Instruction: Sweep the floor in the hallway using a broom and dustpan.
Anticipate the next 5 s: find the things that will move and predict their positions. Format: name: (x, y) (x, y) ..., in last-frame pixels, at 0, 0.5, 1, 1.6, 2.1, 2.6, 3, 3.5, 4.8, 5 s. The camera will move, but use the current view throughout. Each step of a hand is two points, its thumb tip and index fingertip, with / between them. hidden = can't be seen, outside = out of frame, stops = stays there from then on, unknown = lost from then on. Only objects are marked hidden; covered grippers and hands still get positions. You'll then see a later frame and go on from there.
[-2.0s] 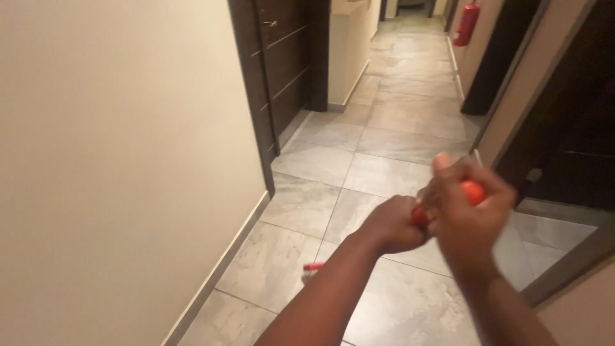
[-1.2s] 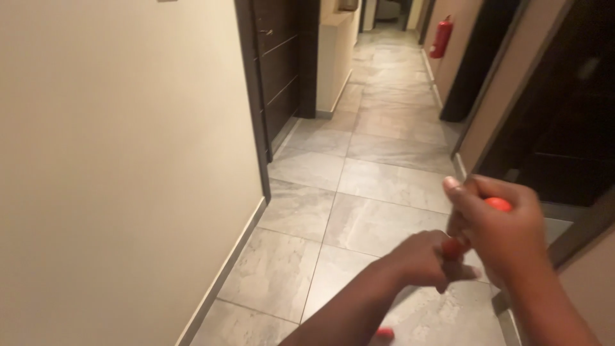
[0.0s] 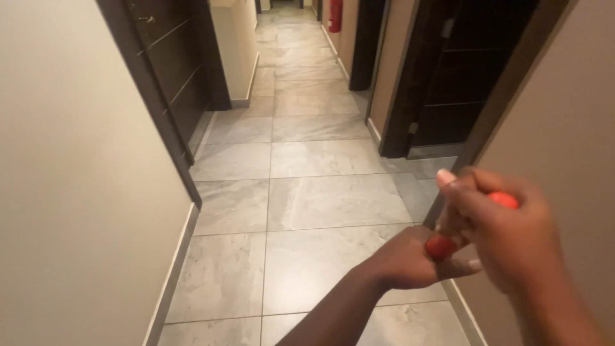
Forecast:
red broom with metal handle: (432, 258) (470, 247) (504, 296) outside outside outside outside outside outside outside
left hand: (478, 270)/(460, 263) (499, 253)/(482, 246) (523, 297)/(521, 284) outside/(602, 313) (478, 328)/(471, 319) outside outside outside outside outside
right hand: (445, 178)/(462, 213) (528, 199)/(527, 227) (535, 248)/(551, 283) outside (512, 315)/outside outside outside outside outside unknown

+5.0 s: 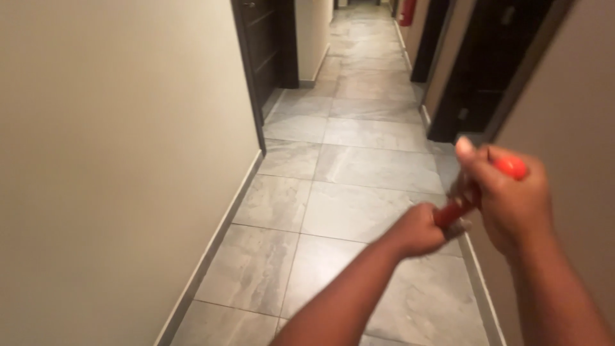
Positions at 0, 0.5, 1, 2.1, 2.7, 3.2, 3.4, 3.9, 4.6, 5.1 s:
red broom with metal handle: (432, 226) (408, 251) (416, 298) outside outside outside outside (245, 306) outside (195, 316)
left hand: (466, 227)/(443, 236) (430, 245)/(426, 246) (438, 273)/(436, 277) outside outside outside/(402, 329) (353, 332)/(365, 313) (298, 270)/(305, 286) outside/(345, 340) (250, 296)/(248, 305)
right hand: (459, 151)/(468, 177) (433, 217)/(438, 243) (418, 214)/(437, 254) (255, 295)/(266, 344) (425, 304)/(418, 341) (305, 293)/(315, 333) (274, 270)/(284, 320) (239, 274)/(243, 305) (279, 270)/(291, 327) (186, 327)/(206, 345)

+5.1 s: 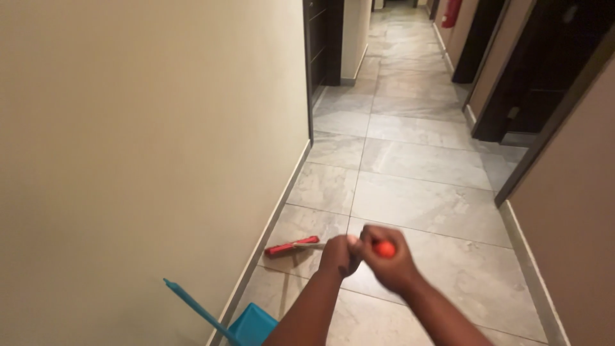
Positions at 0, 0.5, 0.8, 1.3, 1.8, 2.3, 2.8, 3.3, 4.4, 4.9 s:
red broom with metal handle: (334, 247) (425, 262) (497, 261) (447, 289) (431, 298) (415, 271) (390, 249) (311, 241) (295, 242) (351, 250)
blue long-handled dustpan: (245, 327) (245, 327) (245, 327) (245, 327) (245, 327) (245, 327) (245, 327) (245, 327) (254, 314) (286, 317)
left hand: (366, 243)/(361, 252) (463, 257)/(456, 262) (542, 270)/(508, 274) (479, 294)/(472, 289) (462, 307)/(460, 305) (433, 258)/(426, 245) (334, 243)/(329, 237) (253, 258)/(218, 241) (258, 274)/(243, 265) (304, 276)/(293, 263)
right hand: (355, 241)/(370, 256) (456, 222)/(481, 245) (557, 177)/(550, 222) (454, 236)/(465, 275) (452, 187)/(457, 238) (413, 198)/(421, 224) (365, 232)/(376, 258) (285, 242)/(311, 252) (275, 239)/(288, 253) (332, 255)/(345, 276)

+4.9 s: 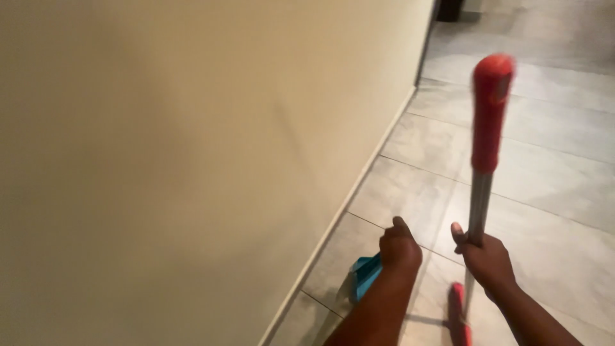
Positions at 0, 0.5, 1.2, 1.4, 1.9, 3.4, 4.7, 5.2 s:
red broom with metal handle: (478, 226) (614, 288) outside outside (589, 279) (517, 220) (443, 205) (470, 208)
blue long-handled dustpan: (366, 273) (437, 343) (445, 336) (453, 344) outside (382, 323) (382, 301) (363, 304)
left hand: (407, 241)/(396, 225) (447, 272)/(447, 269) (454, 270)/(437, 260) (461, 283)/(443, 275) (458, 277)/(437, 267) (377, 263)/(372, 268) (375, 247)/(369, 251) (349, 255)/(344, 261)
right hand: (453, 226)/(461, 253) (571, 266)/(558, 293) outside (600, 273)/(590, 309) (570, 247)/(551, 280) (495, 207)/(490, 245) (423, 203)/(421, 233) (463, 180)/(455, 213)

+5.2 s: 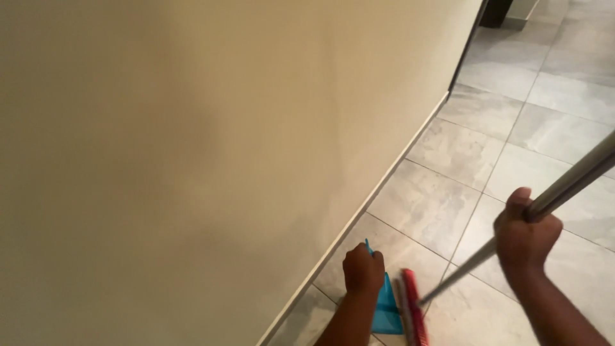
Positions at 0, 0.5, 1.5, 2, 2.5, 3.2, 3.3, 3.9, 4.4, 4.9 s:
red broom with metal handle: (524, 219) (464, 194) (431, 192) (458, 190) (549, 226) outside outside outside outside outside
blue long-handled dustpan: (385, 306) (382, 296) (383, 289) (354, 336) stops
left hand: (376, 254)/(370, 259) (370, 239)/(364, 243) (370, 217)/(352, 215) (368, 224)/(339, 199) (508, 262)/(482, 253) outside outside outside outside outside
right hand: (520, 188)/(505, 223) (444, 193)/(441, 217) (406, 185)/(411, 213) (430, 180)/(431, 204) (593, 164)/(561, 196) outside outside unknown

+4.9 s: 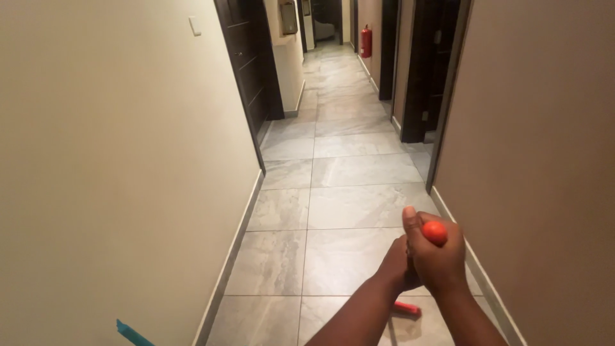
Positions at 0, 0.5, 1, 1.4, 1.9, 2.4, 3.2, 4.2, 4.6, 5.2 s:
red broom with metal handle: (411, 271) (399, 232) (332, 229) (322, 183) (326, 201) (390, 155) (420, 161) (364, 126) (333, 127) (356, 106)
left hand: (441, 250)/(433, 245) (445, 213)/(437, 230) (362, 229)/(363, 227) (359, 185)/(363, 190) (359, 200)/(359, 198) (417, 162)/(416, 166) (443, 160)/(443, 166) (386, 131)/(388, 131) (356, 115)/(357, 123) (371, 107)/(369, 112)
right hand: (407, 209)/(412, 242) (467, 154)/(424, 190) (336, 196)/(338, 217) (329, 109)/(326, 139) (329, 167)/(330, 185) (400, 78)/(397, 107) (427, 98)/(430, 123) (364, 67)/(365, 90) (337, 95)/(340, 110) (348, 68)/(354, 79)

